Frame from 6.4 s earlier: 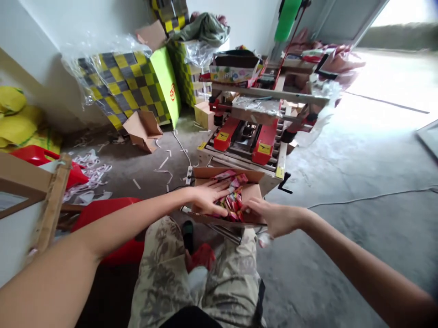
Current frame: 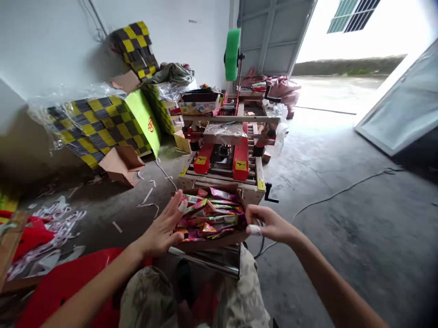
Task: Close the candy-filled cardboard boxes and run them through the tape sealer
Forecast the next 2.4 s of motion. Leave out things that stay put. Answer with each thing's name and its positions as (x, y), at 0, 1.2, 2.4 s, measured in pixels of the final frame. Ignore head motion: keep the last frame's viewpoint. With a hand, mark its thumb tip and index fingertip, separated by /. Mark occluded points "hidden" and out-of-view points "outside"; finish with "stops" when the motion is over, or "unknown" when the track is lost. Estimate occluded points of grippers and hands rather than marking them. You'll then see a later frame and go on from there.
candy-filled cardboard box: (211, 219) (202, 231) (209, 220)
left hand: (184, 237)/(184, 202) (202, 229)/(209, 212) (204, 200)/(206, 190)
right hand: (247, 229)/(251, 226) (198, 228)/(198, 212) (206, 227)/(208, 201)

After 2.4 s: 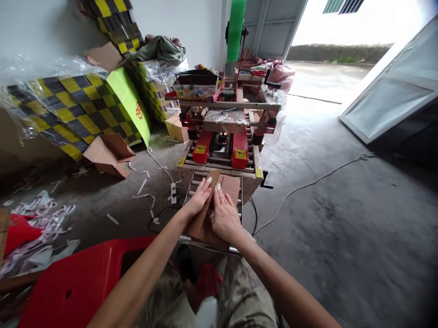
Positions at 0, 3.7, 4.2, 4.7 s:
left hand: (210, 189)/(210, 179) (218, 234)/(222, 206) (220, 231)/(219, 203) (220, 228)/(218, 207)
right hand: (213, 214)/(214, 190) (219, 224)/(217, 217) (244, 247)/(220, 221) (234, 215)/(230, 198)

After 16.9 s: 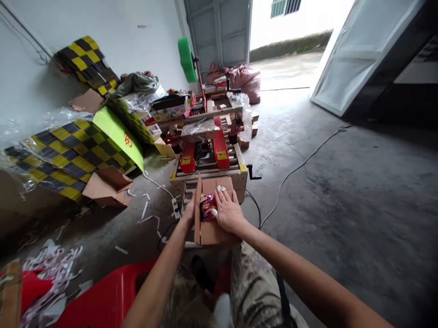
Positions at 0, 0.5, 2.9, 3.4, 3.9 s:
candy-filled cardboard box: hidden hidden outside (138, 325) (209, 206)
left hand: (191, 187)/(198, 185) (215, 195)/(211, 186) unknown
right hand: (211, 207)/(214, 191) (219, 216)/(215, 191) outside unknown

